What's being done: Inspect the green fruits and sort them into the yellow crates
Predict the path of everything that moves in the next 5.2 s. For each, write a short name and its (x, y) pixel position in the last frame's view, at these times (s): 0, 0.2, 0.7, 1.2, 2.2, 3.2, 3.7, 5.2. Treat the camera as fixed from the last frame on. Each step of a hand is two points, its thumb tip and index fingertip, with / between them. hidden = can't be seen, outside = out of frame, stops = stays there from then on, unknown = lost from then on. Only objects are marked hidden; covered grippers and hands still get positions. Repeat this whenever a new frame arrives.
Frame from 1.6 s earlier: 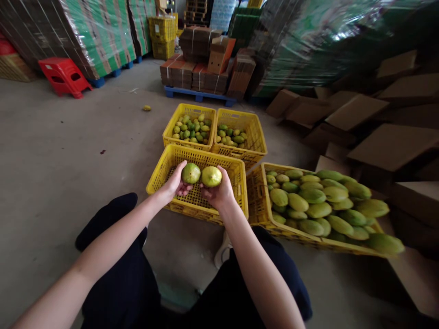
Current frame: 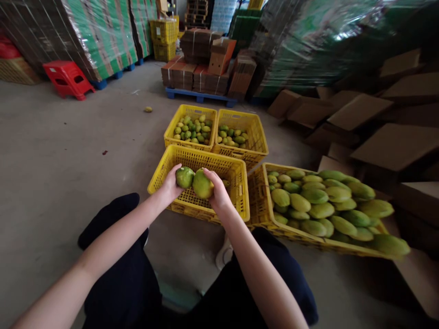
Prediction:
small green papaya: (185, 177) (183, 179) (186, 179) (185, 179) (185, 172) (186, 169) stops
yellow papaya with a green side: (203, 184) (200, 185) (208, 185) (211, 185) (209, 181) (211, 178) (208, 177) (208, 170)
left hand: (183, 164)/(185, 166) (179, 167)/(181, 169) (179, 164)/(189, 165) (179, 166)/(192, 165) (182, 159)/(183, 161) (180, 162)/(196, 167) (178, 159)/(193, 167) (184, 179)/(195, 160)
right hand: (202, 168)/(203, 176) (203, 168)/(203, 173) (212, 171)/(208, 173) (216, 173)/(212, 174) (213, 168)/(211, 171) (214, 167)/(207, 168) (213, 168)/(206, 169) (212, 184)/(205, 160)

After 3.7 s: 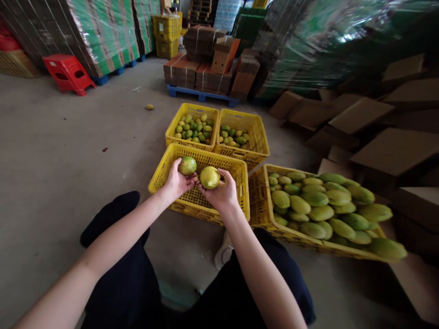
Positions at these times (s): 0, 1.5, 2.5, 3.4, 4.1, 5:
small green papaya: (187, 166) (191, 168) (196, 166) (196, 167) (193, 158) (188, 163)
yellow papaya with a green side: (210, 177) (211, 170) (217, 174) (219, 167) (215, 165) (210, 165)
left hand: (180, 158)/(195, 166) (186, 179)/(198, 160) (190, 155)/(200, 173) (202, 179)/(195, 157) (191, 159)/(190, 153) (186, 155)/(192, 158)
right hand: (216, 169)/(209, 169) (215, 184)/(208, 161) (224, 158)/(208, 177) (210, 177)/(224, 158) (211, 173)/(222, 163) (215, 169)/(218, 164)

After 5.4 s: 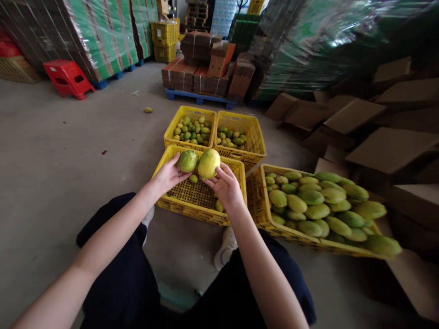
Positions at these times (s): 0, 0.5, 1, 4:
yellow papaya with a green side: (209, 164) (200, 167) (209, 173) hidden
left hand: (182, 153)/(186, 156) (190, 163)/(188, 161) (189, 157)/(195, 162) (135, 223)/(137, 222)
right hand: (215, 167)/(215, 164) (209, 167)/(206, 164) (205, 169)/(208, 166) (194, 235)/(193, 226)

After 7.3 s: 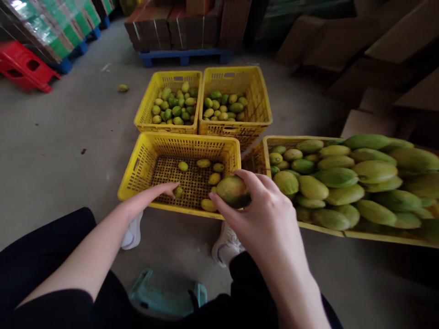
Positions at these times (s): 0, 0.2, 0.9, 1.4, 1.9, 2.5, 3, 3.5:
ridged yellow-green papaya: hidden (184, 171) (108, 180) (112, 195) (98, 189) (84, 213) (96, 220) (143, 183)
dark green papaya: (233, 191) (230, 180) (185, 196) (146, 200) (141, 200) (141, 207) (143, 218) hidden
right hand: (216, 188)/(231, 173) (209, 175)/(228, 176) (192, 171)/(179, 186) (141, 196)/(150, 184) (127, 221)/(155, 188) (128, 211)/(127, 190) (132, 216)/(127, 205) unknown

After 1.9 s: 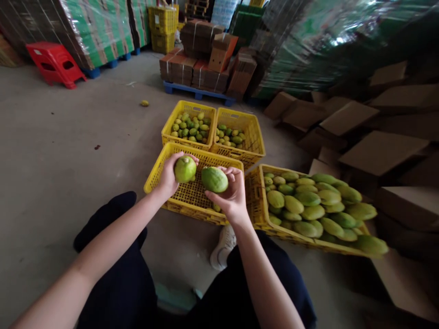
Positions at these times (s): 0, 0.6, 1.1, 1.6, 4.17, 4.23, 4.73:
ridged yellow-green papaya: (185, 169) (191, 178) (194, 184) (196, 175) (201, 183) (201, 183) (211, 177)
dark green papaya: (215, 180) (213, 185) (212, 192) hidden hidden hidden (196, 172)
left hand: (182, 152)/(192, 158) (190, 163)/(201, 172) (194, 169)/(204, 177) (193, 165)/(198, 166) (198, 171)/(203, 178) (197, 173)/(202, 176) (201, 168)/(208, 164)
right hand: (204, 191)/(224, 174) (197, 188)/(209, 172) (198, 192)/(207, 181) unknown

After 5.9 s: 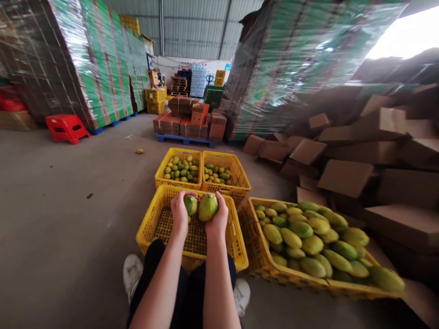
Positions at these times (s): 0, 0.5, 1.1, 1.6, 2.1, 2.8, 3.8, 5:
ridged yellow-green papaya: (208, 207) (214, 207) (214, 208) (212, 208) (213, 208) (209, 198) (206, 196) (209, 192)
dark green papaya: (191, 205) (197, 206) (196, 206) (194, 206) (193, 203) (187, 198) (181, 189) (191, 187)
left hand: (184, 192)/(194, 196) (190, 193)/(203, 200) (189, 193)/(201, 198) (186, 192)/(198, 196) (183, 190)/(194, 193) (182, 191)/(184, 191) (169, 183)/(185, 186) (192, 196)/(192, 181)
right hand: (215, 191)/(207, 196) (222, 196)/(211, 198) (223, 197)/(210, 198) (223, 197)/(210, 197) (225, 197)/(211, 197) (217, 193)/(212, 192) (215, 188)/(202, 191) (206, 201)/(209, 184)

